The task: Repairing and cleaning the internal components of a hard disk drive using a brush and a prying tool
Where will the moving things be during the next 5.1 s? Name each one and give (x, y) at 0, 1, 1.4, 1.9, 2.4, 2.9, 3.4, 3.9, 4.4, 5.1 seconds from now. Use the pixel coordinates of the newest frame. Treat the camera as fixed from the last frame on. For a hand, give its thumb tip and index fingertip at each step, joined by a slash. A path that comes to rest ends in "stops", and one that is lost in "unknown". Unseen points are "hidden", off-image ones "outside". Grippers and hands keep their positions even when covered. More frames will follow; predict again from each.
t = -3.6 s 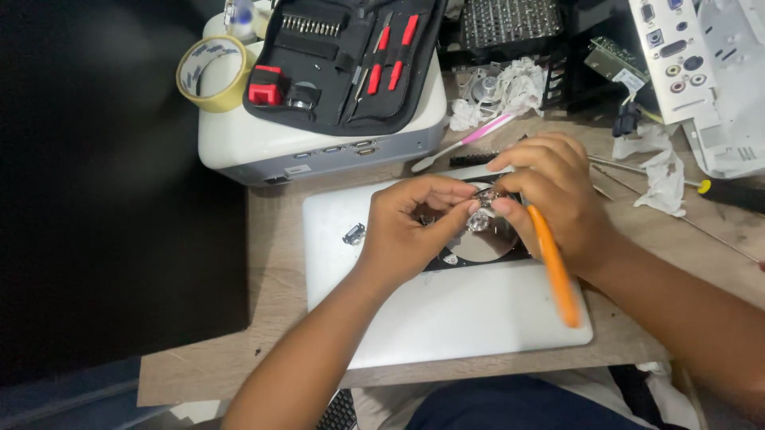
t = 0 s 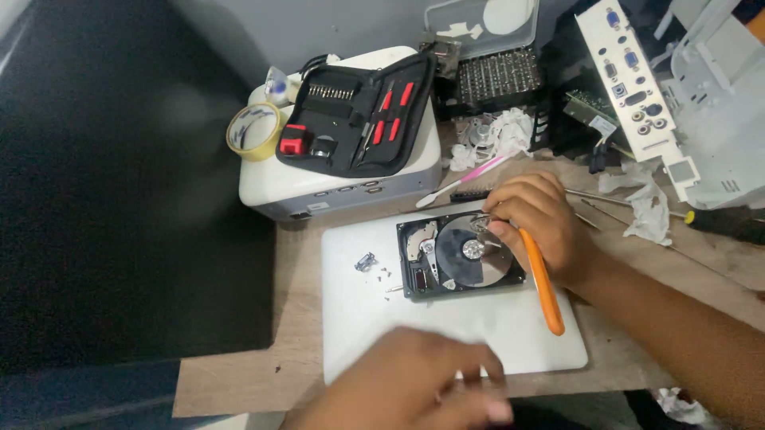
orange-handled brush: (535, 265) (581, 267) (567, 279) (547, 290) (546, 292) (542, 291) (552, 281) (560, 271) (544, 294) (541, 288)
round metal platter clamp ring: (483, 222) (461, 239) (456, 232) (456, 232) (460, 234) (462, 236) (459, 233) stops
left hand: (508, 411)/(497, 393) (448, 241)/(441, 257) (445, 240)/(434, 252) (444, 235)/(438, 254) (448, 239)/(443, 253) (449, 242)/(439, 254) (447, 242)/(438, 252) (441, 236)/(428, 250) (442, 231)/(439, 247) (443, 233)/(441, 252)
right hand: (492, 221)/(497, 223) (566, 273)/(494, 215) (500, 248)/(504, 226) (480, 252)/(480, 249) (479, 257)/(476, 255) (477, 261)/(476, 250) (492, 248)/(489, 243) (494, 229)/(498, 224) (484, 265)/(483, 254) (483, 253)/(479, 245)

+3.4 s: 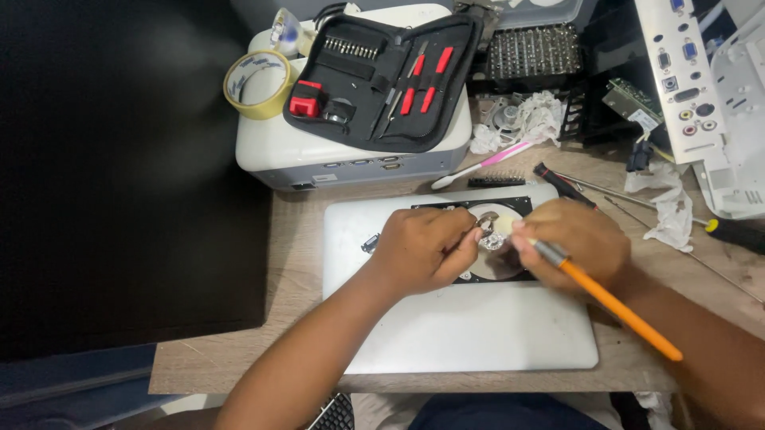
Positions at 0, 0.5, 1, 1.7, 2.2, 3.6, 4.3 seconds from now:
orange-handled brush: (583, 282) (595, 273) (575, 295) (576, 290) (571, 297) (544, 290) (538, 288)
round metal platter clamp ring: (488, 222) (483, 217) (487, 213) (488, 218) (486, 218) (502, 245) (497, 247)
left hand: (474, 231)/(462, 240) (468, 223)/(451, 238) (471, 218)/(463, 235) (472, 221)/(466, 241) (471, 220)/(464, 238) (499, 267)/(503, 230) (501, 274)/(501, 229)
right hand: (518, 240)/(516, 235) (524, 221)/(530, 216) (509, 259)/(510, 247) (513, 246)/(509, 237) (501, 256)/(501, 249) (524, 242)/(520, 244) (521, 246)/(515, 246)

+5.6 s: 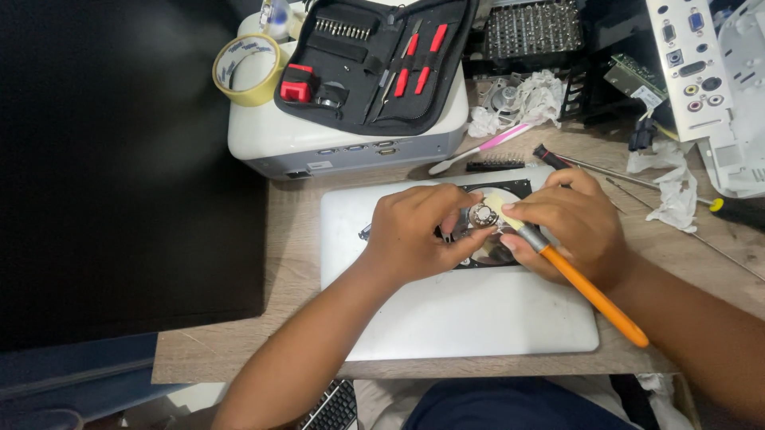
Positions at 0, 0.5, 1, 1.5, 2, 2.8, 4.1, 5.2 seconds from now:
orange-handled brush: (564, 269) (560, 271) (562, 274) (575, 270) (556, 280) (563, 287) (560, 264) (560, 151)
round metal platter clamp ring: (484, 215) (482, 212) (483, 216) (484, 213) (485, 216) (483, 213) (487, 207) (469, 211)
left hand: (490, 222)/(477, 204) (487, 221)/(476, 204) (486, 220)/(478, 209) (488, 218)/(478, 205) (490, 223)/(478, 210) (483, 217)/(472, 210) (495, 228)/(485, 190) (461, 200)/(446, 210)
right hand: (502, 234)/(511, 213) (498, 229)/(508, 217) (504, 227)/(508, 222) (507, 224)/(513, 221) (498, 236)/(501, 229) (511, 254)/(498, 241) (512, 215)/(510, 199) (570, 181)/(590, 165)

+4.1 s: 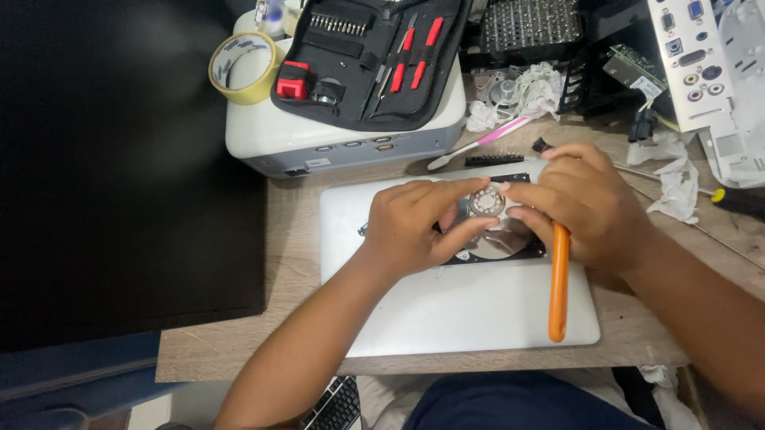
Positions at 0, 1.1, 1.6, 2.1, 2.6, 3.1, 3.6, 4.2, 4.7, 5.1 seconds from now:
orange-handled brush: (561, 257) (560, 144) (557, 160) stops
round metal platter clamp ring: (486, 201) (468, 205) (477, 204) (487, 218) stops
left hand: (495, 222)/(484, 184) (460, 195)/(445, 205) (463, 197)/(455, 205) (474, 212)/(467, 214) (465, 193)/(465, 196) (460, 188)/(458, 200) (473, 220)/(480, 221) (479, 229)/(480, 223) (480, 226)/(480, 223) (479, 225)/(480, 214)
right hand: (512, 209)/(510, 192) (570, 173)/(591, 157) (559, 183)/(581, 153) (487, 250)/(496, 200) (488, 233)/(494, 199) (491, 236)/(492, 205) (500, 239)/(495, 204) (511, 218)/(497, 207) stops

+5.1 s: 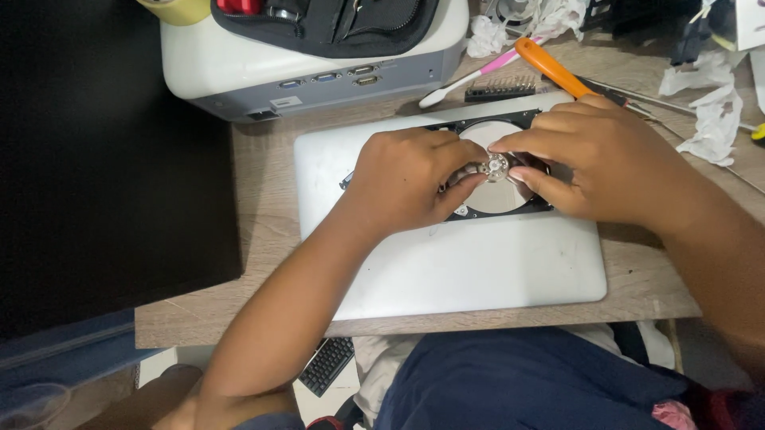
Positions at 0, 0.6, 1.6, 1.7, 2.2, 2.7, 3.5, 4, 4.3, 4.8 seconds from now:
round metal platter clamp ring: (495, 166) (495, 166) (495, 165) (494, 165) (508, 166) (491, 149) (463, 111) stops
left hand: (480, 174)/(482, 160) (483, 175)/(479, 154) (489, 183)/(473, 150) (488, 183)/(473, 152) (486, 172)/(487, 163) (475, 149)/(472, 148) (445, 112)/(440, 113) (451, 114)/(447, 120) (453, 119)/(451, 121) (449, 115)/(443, 121)
right hand: (520, 170)/(499, 151) (530, 161)/(505, 151) (490, 189)/(494, 149) (493, 185)/(497, 149) (490, 178)/(516, 149) (546, 119)/(537, 108) (517, 140)/(503, 143) (537, 134)/(506, 147) (534, 139)/(511, 143) (553, 150)/(517, 148)

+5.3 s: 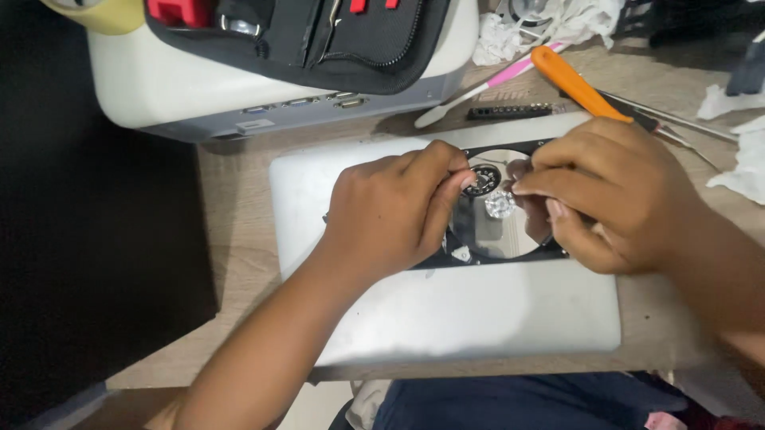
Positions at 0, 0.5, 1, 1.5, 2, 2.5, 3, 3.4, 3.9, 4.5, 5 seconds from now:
round metal platter clamp ring: (480, 180) (498, 213) (508, 209) (501, 214) (500, 212) (498, 211) stops
left hand: (462, 175)/(454, 173) (480, 201)/(473, 200) (482, 204)/(483, 186) (485, 214)/(483, 198) (492, 221)/(480, 194) (442, 209)/(469, 195) (447, 209)/(476, 189) (478, 220)/(479, 189) (482, 219)/(481, 193) (482, 220)/(479, 195) (431, 183)/(441, 185)
right hand: (555, 190)/(524, 185) (493, 232)/(508, 191) (506, 224)/(508, 183) (510, 229)/(493, 184) (519, 204)/(507, 188) (547, 174)/(521, 181) (553, 191)/(534, 201) (552, 199)/(535, 206) (554, 200)/(535, 212) (551, 201)/(533, 210) (540, 187)/(527, 180)

